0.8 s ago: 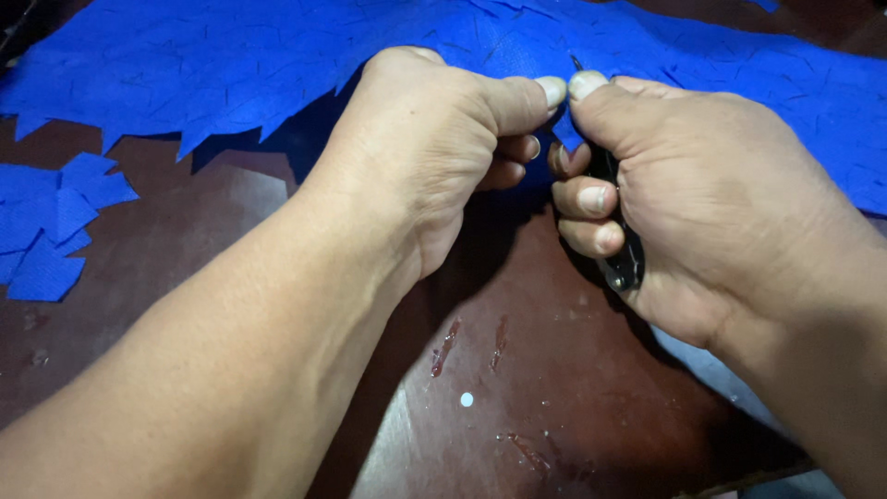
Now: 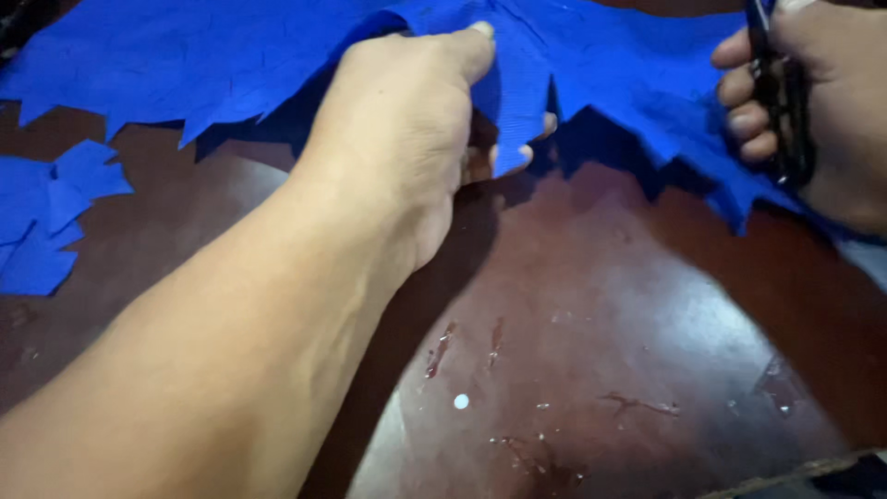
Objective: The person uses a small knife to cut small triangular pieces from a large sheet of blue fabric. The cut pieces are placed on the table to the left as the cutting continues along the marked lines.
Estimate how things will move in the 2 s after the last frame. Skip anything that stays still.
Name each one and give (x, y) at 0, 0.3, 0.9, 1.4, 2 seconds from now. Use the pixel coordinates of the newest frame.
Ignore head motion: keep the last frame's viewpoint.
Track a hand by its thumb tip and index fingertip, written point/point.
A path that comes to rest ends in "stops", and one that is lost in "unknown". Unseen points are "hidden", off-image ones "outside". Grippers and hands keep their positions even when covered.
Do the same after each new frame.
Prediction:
large blue fabric sheet: (524, 58) (556, 89) (497, 41) (500, 33) (490, 53)
small black cutting snips: (776, 86) (730, 215) (564, 173) (550, 156) (531, 155)
left hand: (492, 27)/(517, 58) (480, 32)/(467, 36) (406, 32)/(406, 38) (436, 57)/(391, 49) (450, 107)/(419, 56)
right hand: (764, 26)/(731, 56) (693, 115)/(660, 171) (517, 91)/(483, 162) (543, 39)/(500, 111) outside/(530, 11)

